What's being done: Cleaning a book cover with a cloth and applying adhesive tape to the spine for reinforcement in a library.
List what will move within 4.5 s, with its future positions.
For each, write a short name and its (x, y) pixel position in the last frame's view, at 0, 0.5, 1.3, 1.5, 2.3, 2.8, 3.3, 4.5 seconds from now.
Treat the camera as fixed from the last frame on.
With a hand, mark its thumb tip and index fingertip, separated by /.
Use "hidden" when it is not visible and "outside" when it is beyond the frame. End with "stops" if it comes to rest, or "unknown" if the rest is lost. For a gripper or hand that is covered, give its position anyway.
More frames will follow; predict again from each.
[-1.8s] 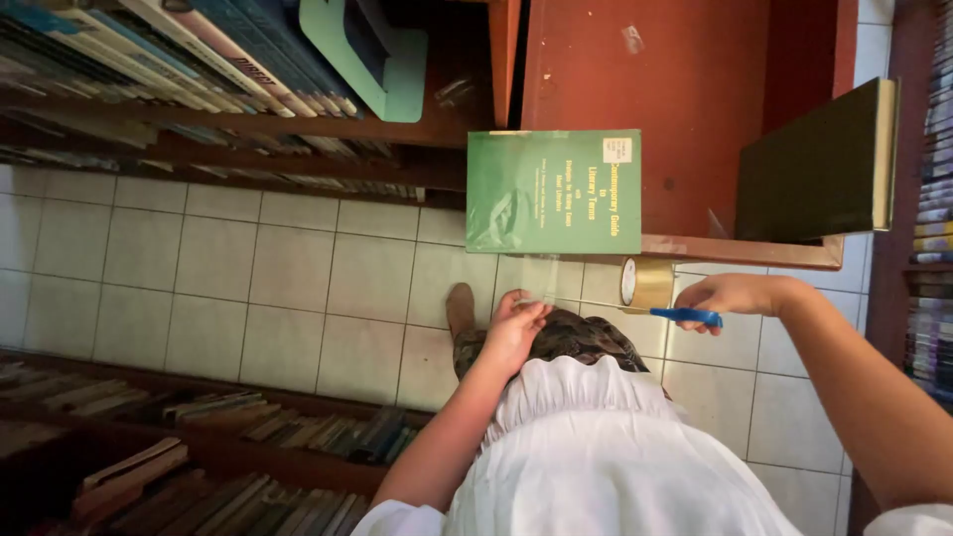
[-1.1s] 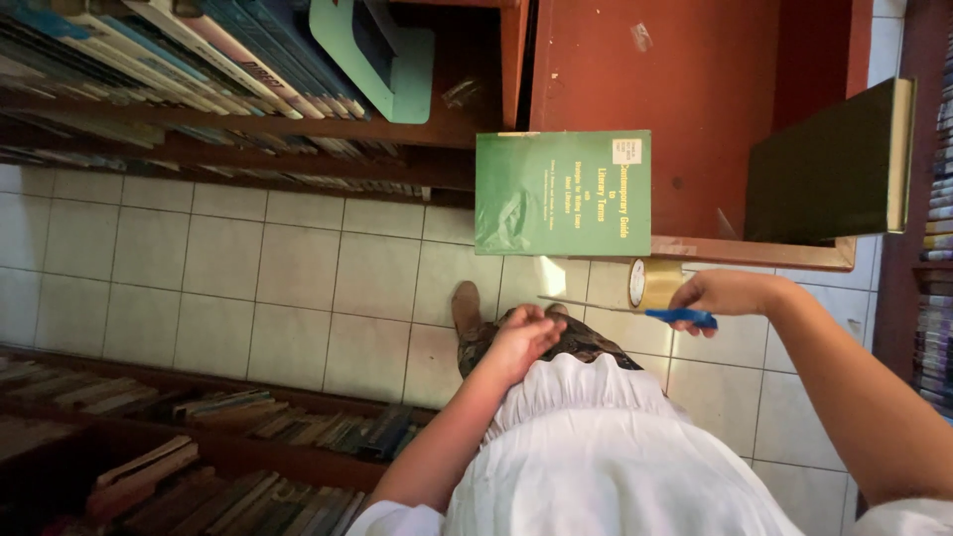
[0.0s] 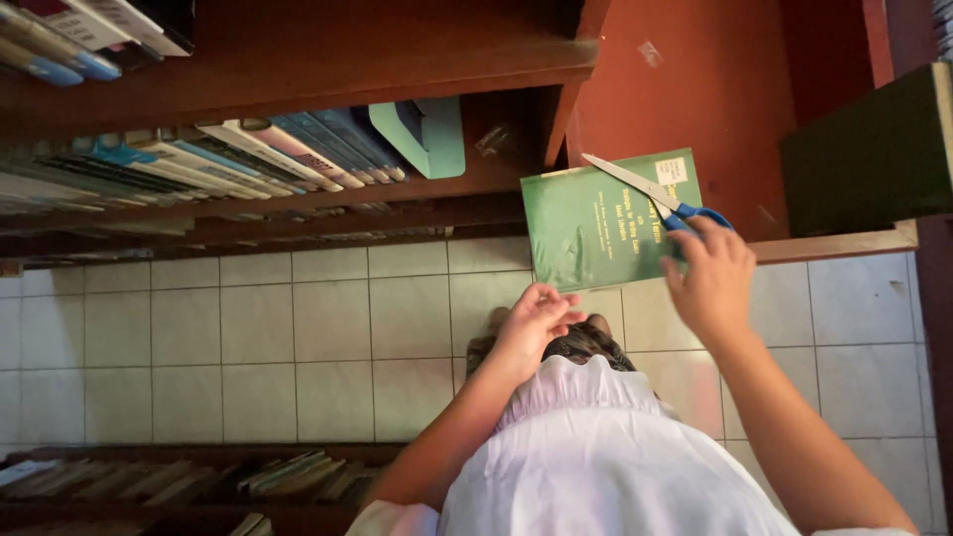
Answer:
strip of clear tape: (566, 298) (570, 257) (574, 229) (574, 230) (573, 238) (558, 244) (558, 244) hidden
left hand: (566, 302)/(555, 300) (550, 269)/(538, 260) (567, 239)/(556, 244) (566, 242)/(553, 248) (562, 252)/(549, 254) (542, 242)/(524, 242) (565, 254)/(528, 247) (543, 287)/(540, 292)
right hand: (666, 264)/(675, 236) (607, 249)/(601, 241) (579, 226)/(574, 204) (578, 225)/(578, 206) (574, 233)/(592, 220) (561, 264)/(587, 229) (569, 227)/(589, 217) (697, 247)/(705, 224)

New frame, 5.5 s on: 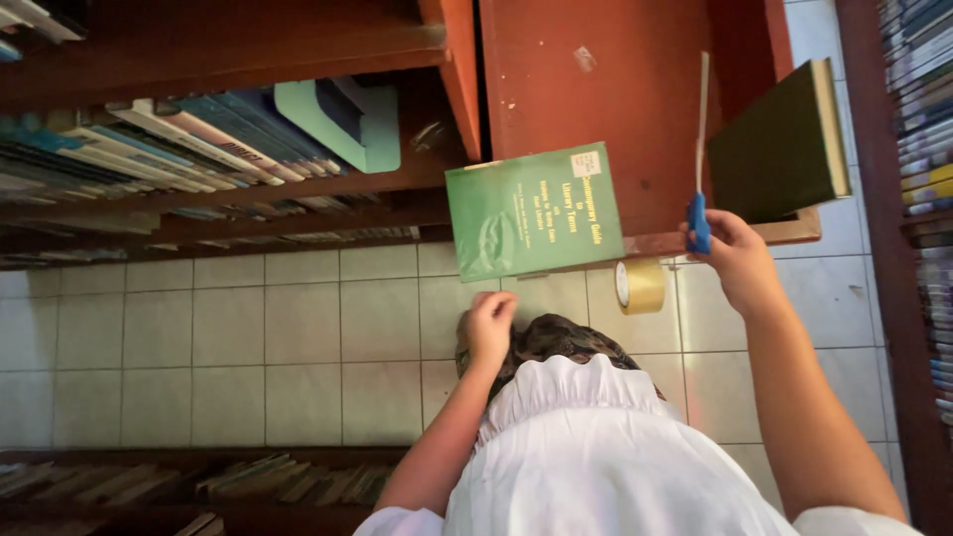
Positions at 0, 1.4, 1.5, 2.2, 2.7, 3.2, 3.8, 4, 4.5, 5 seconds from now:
green hardcover book: (535, 213) (535, 212) (535, 209) (436, 250) (386, 191) (388, 276) (321, 237) (322, 217) (327, 197) (284, 199)
blue-handled scissors: (698, 186) (648, 205) (647, 199) (637, 200) (629, 200) stops
dark gray cloth: hidden outside outside outside (302, 270) (498, 139) (407, 159) (362, 199) (349, 245) (371, 138)
left hand: (514, 302)/(512, 297) (462, 242)/(460, 236) (461, 216)/(462, 217) (361, 298)/(365, 279) (281, 295)/(286, 283) (299, 351)/(279, 309) (210, 337)/(269, 278) (202, 322)/(260, 266) (186, 329)/(242, 261) (139, 336)/(221, 256)
right hand: (690, 236)/(695, 214) (678, 212)/(673, 209) (675, 205)/(668, 204) outside (201, 289)/(196, 264) (493, 130)/(499, 123) (302, 239)/(287, 199) (273, 272)/(249, 214) (263, 331)/(215, 285) (295, 191)/(241, 124)

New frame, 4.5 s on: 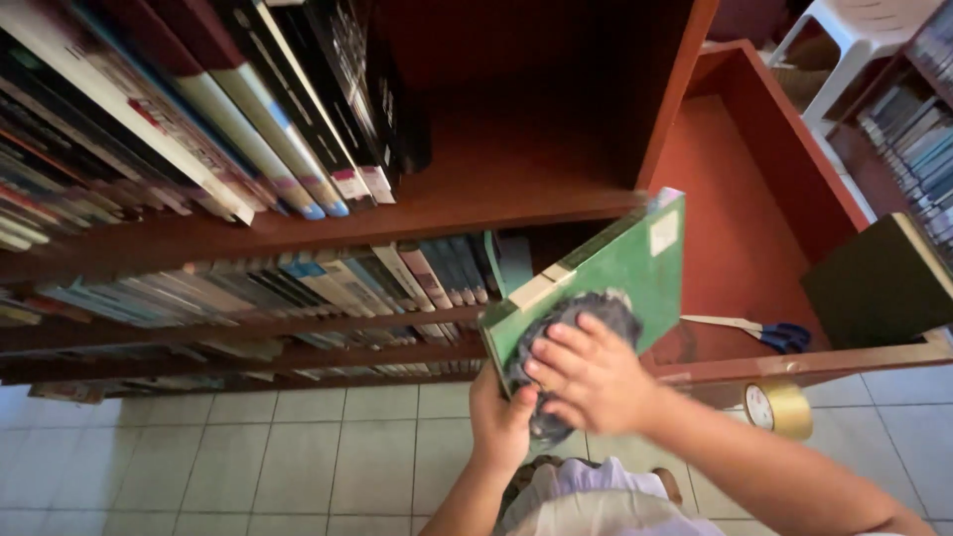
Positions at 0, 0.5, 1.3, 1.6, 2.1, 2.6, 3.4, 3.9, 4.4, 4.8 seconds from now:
green hardcover book: (588, 305) (557, 306) (615, 260) (627, 281) (637, 290) (653, 232) (842, 232) (868, 273) outside outside
dark gray cloth: (573, 350) (618, 265) (574, 334) (684, 287) (787, 289) (712, 335) (817, 376) outside outside (928, 425)
left hand: (530, 392)/(526, 352) (499, 396)/(508, 348) (537, 372)/(529, 319) (557, 376)/(559, 330) (534, 327)/(556, 295) (547, 366)/(549, 296) (714, 360)/(697, 322) (814, 331)/(762, 270) (949, 297)/(853, 211) (951, 274)/(889, 227)
right hand: (545, 410)/(529, 364) (613, 292)/(591, 248) (560, 380)/(562, 313) (673, 318)/(676, 285) (791, 261)/(773, 252) (746, 310)/(785, 271) (841, 364)/(927, 318) outside outside outside

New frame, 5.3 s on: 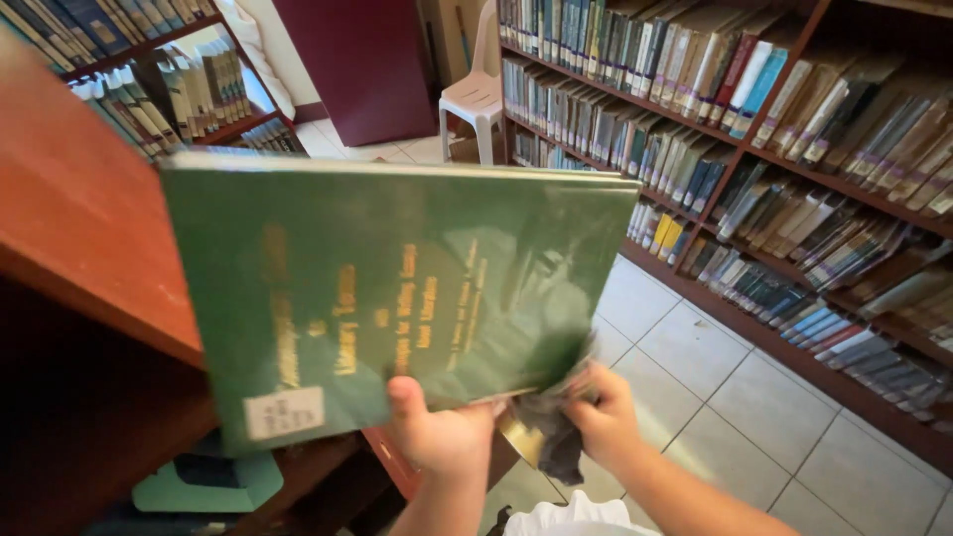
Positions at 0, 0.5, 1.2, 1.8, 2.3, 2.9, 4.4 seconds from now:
green hardcover book: (395, 298) (535, 285) (485, 289) (515, 348) (487, 350) (475, 363) (333, 459)
dark gray cloth: (554, 417) (690, 322) (549, 344) (556, 277) (502, 315) (521, 274) (395, 420)
left hand: (394, 386)/(396, 316) (531, 367)/(493, 331) (447, 382)/(471, 338) (468, 399)/(462, 365) (418, 396)/(444, 384) (370, 385)/(405, 355) (306, 364)/(312, 337)
right hand: (568, 406)/(563, 397) (692, 293)/(677, 262) (557, 356)/(546, 319) (569, 249)/(592, 246) (516, 333)/(497, 307) (505, 292)/(529, 215) (389, 472)/(368, 412)

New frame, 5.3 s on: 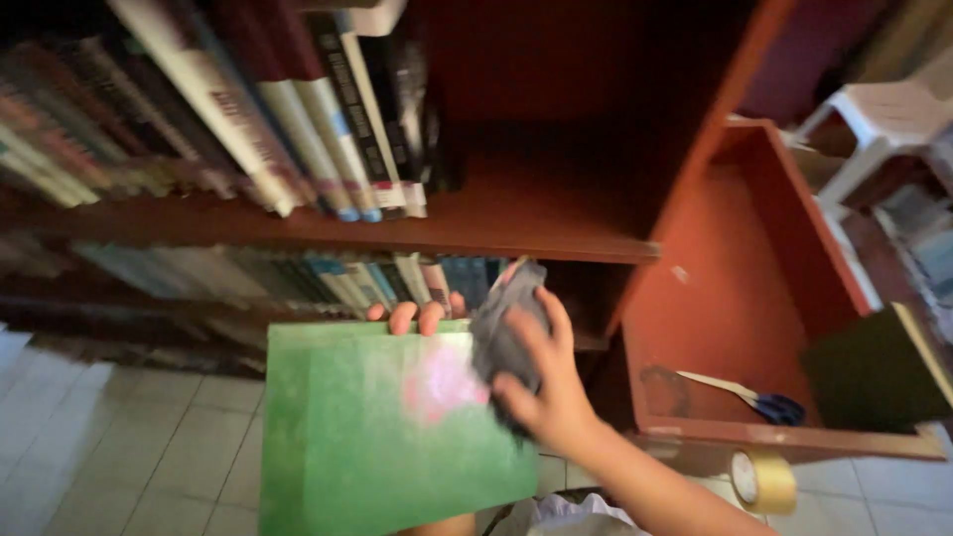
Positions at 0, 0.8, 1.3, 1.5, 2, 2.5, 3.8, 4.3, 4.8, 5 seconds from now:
green hardcover book: (395, 424) (271, 450) outside outside hidden hidden hidden hidden hidden hidden
green hardcover book: (879, 372) (879, 372) (879, 372) (879, 372) (879, 372) (879, 372) (879, 372) (858, 353) (830, 302) (809, 297)
dark gray cloth: (509, 339) (552, 204) stops
left hand: (378, 320)/(382, 298) (199, 530)/outside outside outside unknown
right hand: (497, 381)/(509, 320) (391, 427)/(362, 362) (165, 531)/(131, 508) outside unknown

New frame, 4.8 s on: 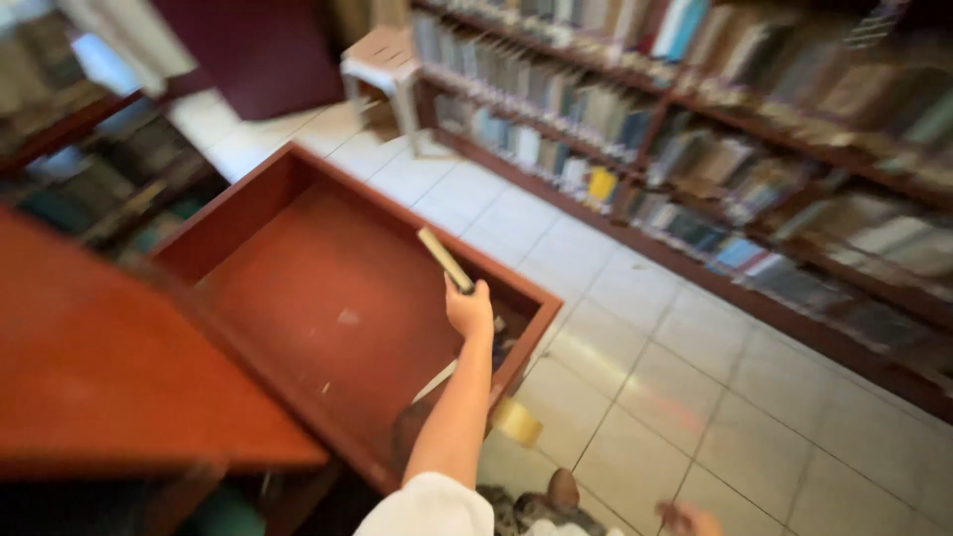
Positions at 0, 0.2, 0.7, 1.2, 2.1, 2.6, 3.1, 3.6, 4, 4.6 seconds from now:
green hardcover book: (447, 262) (427, 282) (345, 488) outside outside outside outside outside outside outside
dark gray cloth: hidden hidden (84, 495) (84, 495) (48, 532) outside (241, 535) (353, 479) (374, 480) (329, 482)
left hand: (478, 286)/(444, 272) (417, 303)/(403, 290) outside/(341, 512) outside outside outside outside outside/(317, 496) outside outside/(293, 501)

